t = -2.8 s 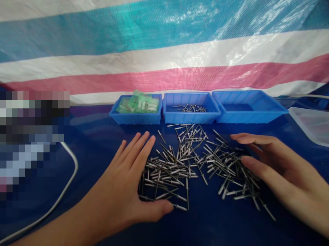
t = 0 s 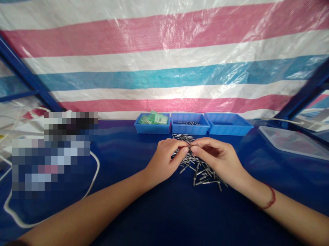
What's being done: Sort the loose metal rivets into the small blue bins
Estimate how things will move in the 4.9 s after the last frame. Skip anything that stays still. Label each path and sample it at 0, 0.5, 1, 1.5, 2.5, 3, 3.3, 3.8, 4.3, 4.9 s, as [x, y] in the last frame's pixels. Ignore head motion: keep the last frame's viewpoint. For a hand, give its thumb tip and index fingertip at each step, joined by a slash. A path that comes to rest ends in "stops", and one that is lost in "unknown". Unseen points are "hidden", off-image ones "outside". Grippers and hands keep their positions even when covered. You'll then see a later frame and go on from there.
metal rivet: [190, 146] [190, 147] [186, 146] [228, 110] hidden hidden hidden hidden hidden hidden
metal rivet: hidden hidden hidden hidden [189, 150] [190, 145] [190, 145] [187, 146] [221, 121] hidden
left hand: [186, 150]/[189, 149] [188, 151]/[190, 151] [185, 149]/[186, 148] [184, 150]/[187, 145] [187, 150]/[188, 150] [185, 147]/[186, 152] [186, 149]/[189, 149] [184, 148]/[184, 147] [185, 151]/[188, 149] [184, 153]/[186, 155]
right hand: [191, 149]/[190, 147] [193, 149]/[192, 147] [194, 148]/[191, 146] [231, 114]/[226, 121] [190, 153]/[187, 155] [193, 146]/[192, 144] [194, 145]/[191, 146] [191, 149]/[187, 151] [225, 116]/[221, 124] [199, 136]/[200, 149]

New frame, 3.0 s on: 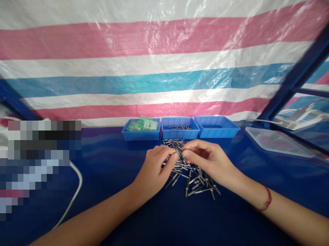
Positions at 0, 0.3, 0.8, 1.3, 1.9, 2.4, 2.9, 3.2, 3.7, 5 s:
metal rivet: [180, 153] [180, 153] [177, 153] [211, 125] hidden hidden hidden hidden hidden hidden
metal rivet: hidden hidden hidden hidden hidden [177, 163] [179, 159] [179, 158] [181, 153] hidden
right hand: [183, 154]/[182, 152] [183, 153]/[181, 153] [182, 157]/[177, 159] [213, 120]/[211, 128] [189, 142]/[191, 155] [179, 167]/[178, 168] [181, 162]/[180, 165] [180, 164]/[175, 163] [184, 154]/[182, 155] [186, 154]/[183, 157]

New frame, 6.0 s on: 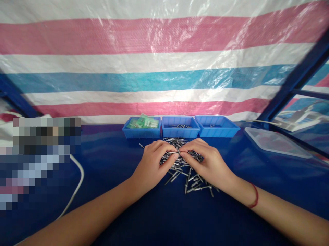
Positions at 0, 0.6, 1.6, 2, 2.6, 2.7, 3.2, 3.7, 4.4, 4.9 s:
metal rivet: [177, 152] [212, 120] hidden hidden hidden hidden hidden hidden hidden hidden
metal rivet: hidden hidden [138, 151] [137, 151] [177, 152] [177, 153] [178, 154] [176, 154] [215, 119] hidden
left hand: [175, 155]/[176, 154] [176, 157]/[178, 152] [137, 148]/[138, 151] [134, 149]/[143, 147] [176, 154]/[177, 153] [175, 155]/[178, 154] [178, 159]/[179, 158] [176, 157]/[177, 156] [172, 152]/[173, 145] [165, 159]/[171, 157]
right hand: [183, 153]/[180, 154] [210, 123]/[208, 127] [194, 136]/[192, 142] [193, 138]/[191, 145] [181, 154]/[177, 151] [180, 155]/[177, 153] [181, 156]/[180, 155] [182, 155]/[181, 153] [211, 123]/[208, 127] [199, 130]/[195, 140]

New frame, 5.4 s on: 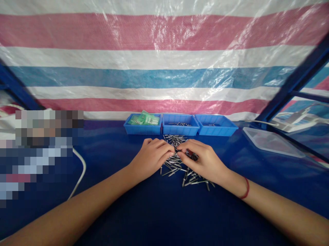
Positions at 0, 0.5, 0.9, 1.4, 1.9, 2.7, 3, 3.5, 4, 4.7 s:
metal rivet: [176, 151] [176, 148] [176, 149] [179, 145] [212, 116] hidden hidden hidden hidden hidden
metal rivet: hidden hidden hidden hidden hidden hidden hidden [175, 146] [178, 148] [193, 123]
left hand: [172, 153]/[174, 154] [174, 147]/[174, 147] [174, 149]/[176, 148] [173, 147]/[174, 146] [169, 145]/[172, 143] [163, 155]/[167, 153] [165, 150]/[165, 152] [170, 145]/[171, 149] [174, 150]/[176, 149] [172, 147]/[173, 144]
right hand: [180, 154]/[178, 154] [180, 151]/[178, 155] [179, 154]/[176, 155] [184, 148]/[182, 147] [214, 117]/[212, 121] [189, 142]/[185, 139] [185, 147]/[182, 147] [182, 148]/[180, 148] [183, 151]/[179, 150] [195, 130]/[193, 133]

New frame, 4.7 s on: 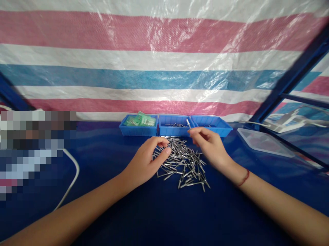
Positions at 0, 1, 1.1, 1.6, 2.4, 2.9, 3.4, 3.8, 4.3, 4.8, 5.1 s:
metal rivet: hidden hidden hidden [171, 148] [174, 150] [175, 154] [210, 123] hidden hidden hidden hidden
left hand: [168, 149]/[169, 146] [163, 157]/[163, 159] [163, 157]/[163, 158] [165, 148]/[167, 151] [170, 153]/[171, 152] [171, 155]/[169, 152] [170, 153]/[170, 147] [165, 151]/[169, 150] [163, 156]/[167, 155] [165, 150]/[165, 153] [168, 152]/[169, 153]
right hand: [191, 132]/[189, 135] [186, 140]/[183, 145] [183, 144]/[180, 149] [177, 152]/[176, 150] [179, 151]/[177, 150] [177, 155]/[173, 156] [211, 121]/[210, 124] [223, 123]/[223, 125] [181, 148]/[180, 152] [176, 156]/[174, 154] [175, 159]/[173, 155]

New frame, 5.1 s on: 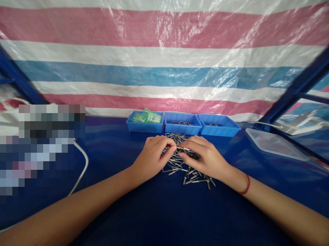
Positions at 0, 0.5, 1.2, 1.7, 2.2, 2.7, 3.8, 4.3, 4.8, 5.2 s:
metal rivet: [180, 148] [180, 148] [179, 147] [216, 117] hidden hidden hidden hidden hidden hidden
left hand: [174, 148]/[175, 150] [177, 149]/[177, 150] [175, 147]/[176, 148] [173, 147]/[175, 134] [160, 146]/[168, 147] [164, 153]/[165, 155] [161, 153]/[160, 157] [178, 149]/[178, 154] [181, 155]/[180, 155] [177, 150]/[176, 150]
right hand: [181, 155]/[179, 151] [182, 153]/[176, 151] [184, 150]/[181, 150] [218, 118]/[216, 119] [211, 124]/[208, 125] [187, 148]/[182, 147] [184, 151]/[179, 153] [182, 151]/[179, 151] [184, 151]/[182, 151] [182, 152]/[179, 154]

